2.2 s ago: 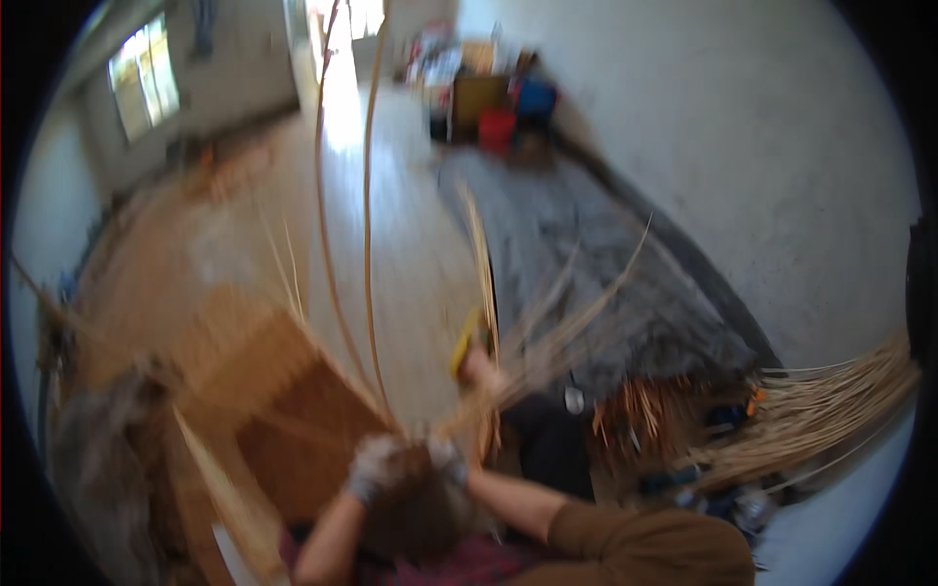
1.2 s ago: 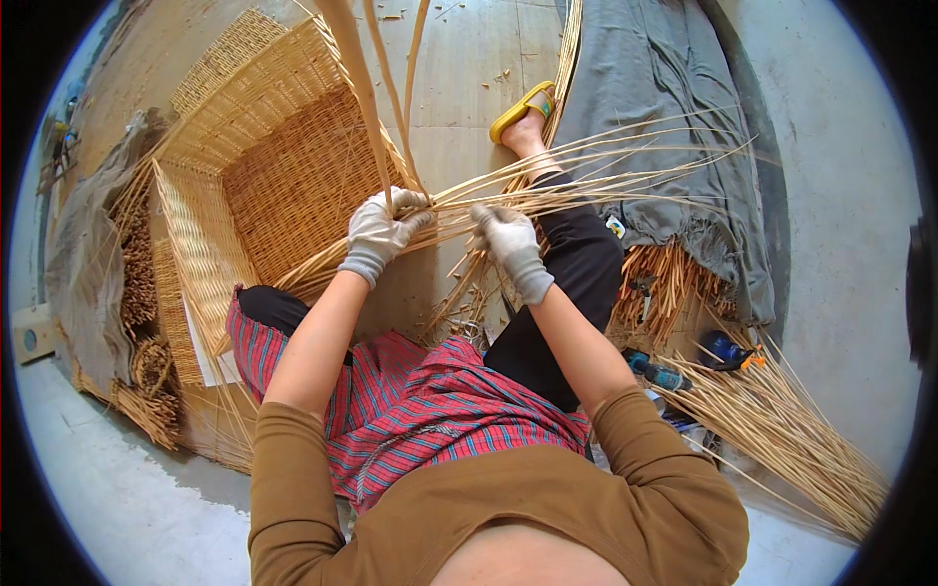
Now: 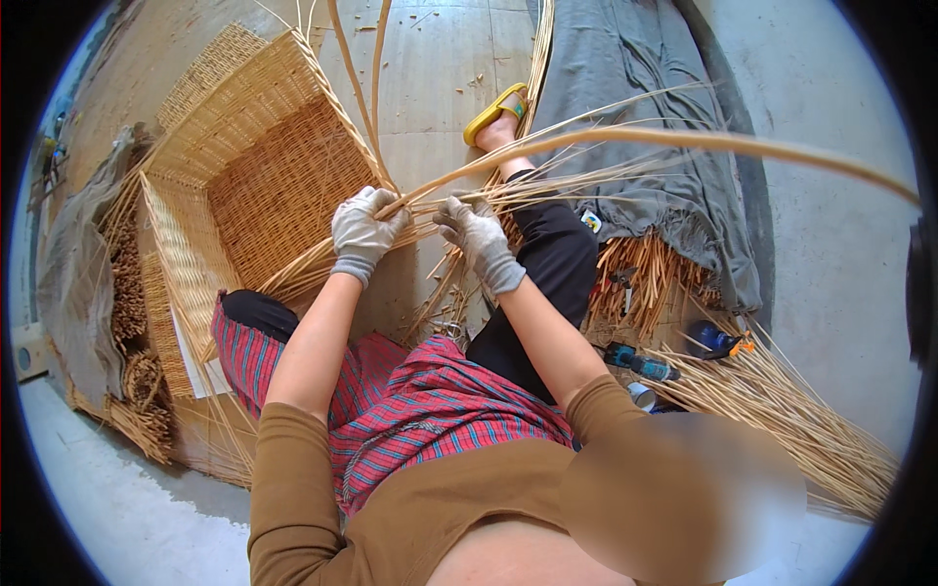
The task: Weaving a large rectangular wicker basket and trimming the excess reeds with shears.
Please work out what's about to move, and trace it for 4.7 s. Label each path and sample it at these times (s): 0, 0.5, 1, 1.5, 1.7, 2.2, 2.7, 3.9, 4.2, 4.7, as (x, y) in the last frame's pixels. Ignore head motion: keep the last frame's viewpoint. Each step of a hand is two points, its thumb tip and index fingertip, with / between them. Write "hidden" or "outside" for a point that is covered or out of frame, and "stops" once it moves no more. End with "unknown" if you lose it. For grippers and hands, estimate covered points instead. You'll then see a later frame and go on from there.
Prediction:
large rectangular wicker basket: (267, 183) (265, 189) (261, 192) (263, 198) (258, 194) (260, 188) (254, 199) stops
long thick willow reed: (645, 136) (643, 203) (626, 144) outside (557, 10) (585, 81) (359, 303) (445, 82) stops
left hand: (407, 209)/(395, 205) (407, 217)/(398, 208) (401, 215)/(399, 207) (367, 200)/(372, 178) (364, 126)/(356, 124) (367, 204)/(370, 142) (381, 234)/(385, 216) (394, 235)/(406, 199) (389, 240)/(407, 211) (388, 240)/(406, 212)
right hand: (453, 201)/(451, 199) (402, 181)/(410, 178) (379, 179)/(365, 155) (406, 191)/(414, 186) (408, 198)/(420, 192) (412, 191)/(428, 186) (464, 286)/(451, 285) (371, 165)/(324, 150) (402, 176)/(381, 149) (409, 161)/(403, 139)

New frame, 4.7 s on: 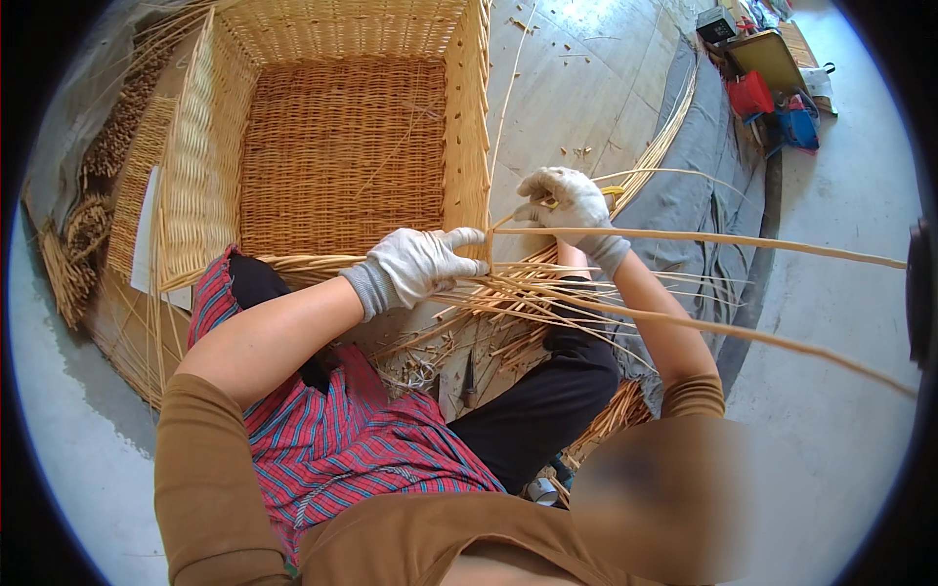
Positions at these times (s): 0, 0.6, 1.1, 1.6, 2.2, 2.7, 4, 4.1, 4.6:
large rectangular wicker basket: (334, 142) (338, 141) (335, 143) (361, 140) (356, 132) (360, 133) (330, 161) (317, 165) (332, 151)
long thick willow reed: (703, 325) (703, 325) (703, 325) (703, 325) (703, 325) (703, 325) (747, 419) (746, 416) (708, 409)
left hand: (444, 282)/(481, 270) (457, 280)/(483, 269) (452, 281)/(478, 268) (466, 278)/(476, 264) (476, 277)/(469, 265) (473, 277)/(465, 270) (455, 278)/(435, 235) (461, 265)/(450, 212) (469, 270)/(456, 217)
right hand: (515, 222)/(522, 195) (494, 176)/(494, 161) (482, 168)/(498, 173) (544, 270)/(518, 293) (461, 199)/(467, 190) (460, 194)/(469, 195) (428, 312)/(452, 299) (434, 322)/(447, 297) (484, 127)/(499, 120)

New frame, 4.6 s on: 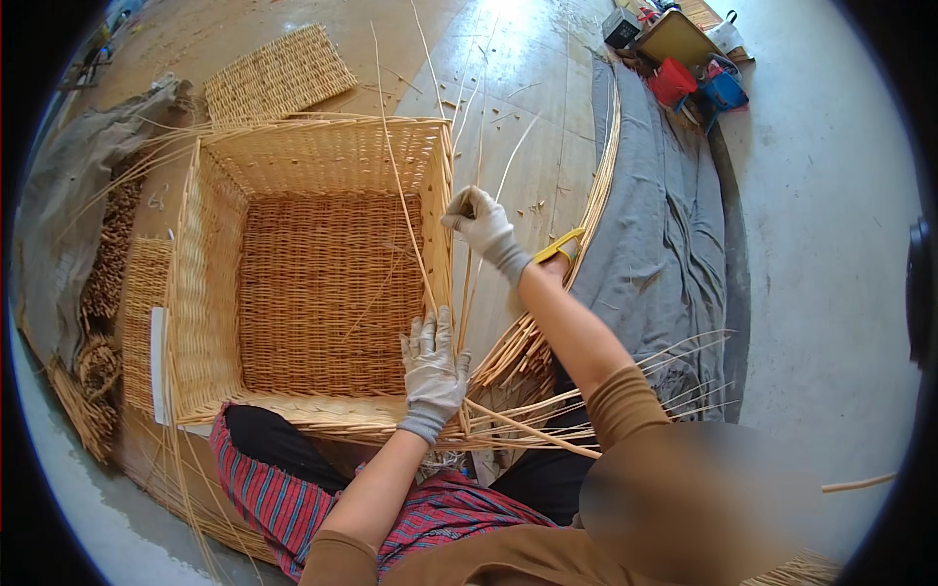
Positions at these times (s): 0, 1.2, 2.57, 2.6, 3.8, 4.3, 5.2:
large rectangular wicker basket: (315, 278) (311, 284) (338, 280) (339, 280) (330, 274) (330, 304) (344, 319)
left hand: (465, 353)/(439, 310) (464, 344)/(437, 302) (403, 329)/(422, 325) (402, 330)/(423, 327) (430, 294)/(422, 300) (427, 292)/(420, 297) (438, 454)/(428, 408)
right hand: (440, 222)/(451, 211) (468, 277)/(462, 268) (405, 440)/(420, 419) (406, 441)/(419, 419) (501, 292)/(497, 289) (423, 348)/(449, 292) (488, 385)/(488, 376)

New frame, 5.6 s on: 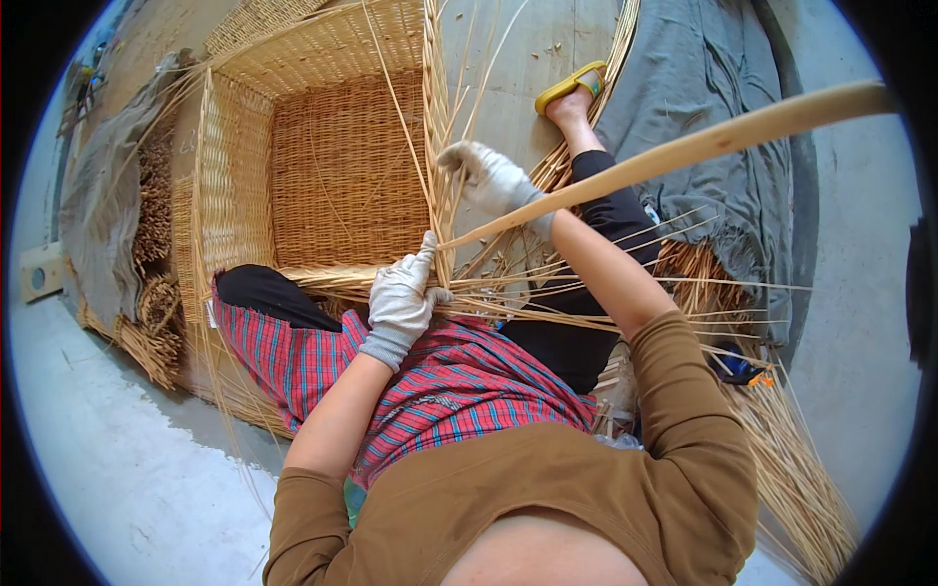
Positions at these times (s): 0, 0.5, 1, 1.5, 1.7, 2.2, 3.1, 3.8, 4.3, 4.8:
left hand: (450, 298)/(428, 232) (439, 290)/(428, 224) (445, 190)/(406, 156) (439, 195)/(412, 166) (440, 192)/(413, 158) (433, 148)/(433, 161) (444, 163)/(441, 154) (462, 177)/(447, 179) (416, 164)/(413, 166) (410, 173)/(407, 179)
right hand: (454, 176)/(444, 160) (414, 114)/(406, 110) (439, 156)/(419, 129) (440, 175)/(453, 146) (450, 150)/(468, 135) (449, 147)/(440, 135) (397, 132)/(374, 116) (475, 186)/(482, 185) (434, 170)/(447, 154) (414, 188)/(438, 151)

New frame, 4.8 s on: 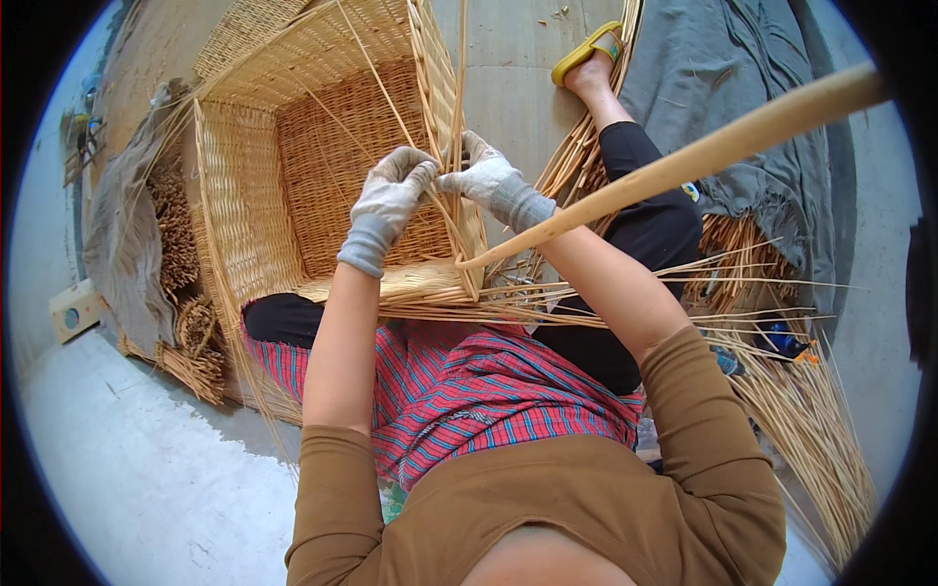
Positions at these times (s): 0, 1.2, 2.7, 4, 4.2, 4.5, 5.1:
large rectangular wicker basket: (334, 161) (339, 165) (349, 156) (353, 138) (328, 157) (333, 141) (333, 141)
left hand: (432, 168)/(430, 174) (463, 174)/(452, 167) (495, 186)/(459, 139) (508, 177)/(474, 131) (442, 224)/(450, 187) (441, 271)/(454, 266) (483, 314)/(485, 290)
right hand: (438, 183)/(462, 138) (461, 280)/(486, 260) (429, 41)/(436, 28) (346, 183)/(379, 130) (395, 234)/(389, 192) (456, 271)/(449, 223) (487, 292)/(481, 240)

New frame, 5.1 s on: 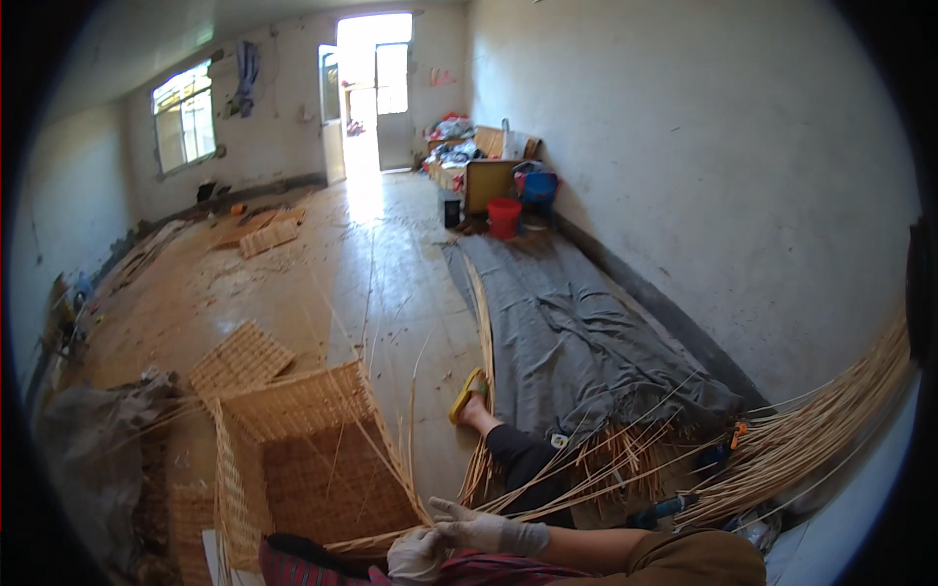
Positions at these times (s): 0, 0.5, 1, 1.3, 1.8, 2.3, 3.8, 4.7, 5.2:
left hand: (445, 550)/(441, 533) (439, 541)/(434, 535) (447, 550)/(435, 546) (438, 542)/(431, 538) (430, 541)/(422, 540) (449, 540)/(448, 532) (529, 532)/(520, 512) (362, 431)/(342, 405) (349, 453)/(352, 444)
right hand: (440, 522)/(428, 504) (447, 536)/(432, 525) (443, 550)/(429, 536) (452, 543)/(438, 538) (449, 546)/(431, 541) (449, 534)/(425, 539) (531, 538)/(532, 507) (493, 496)/(481, 462) (389, 550)/(364, 498)

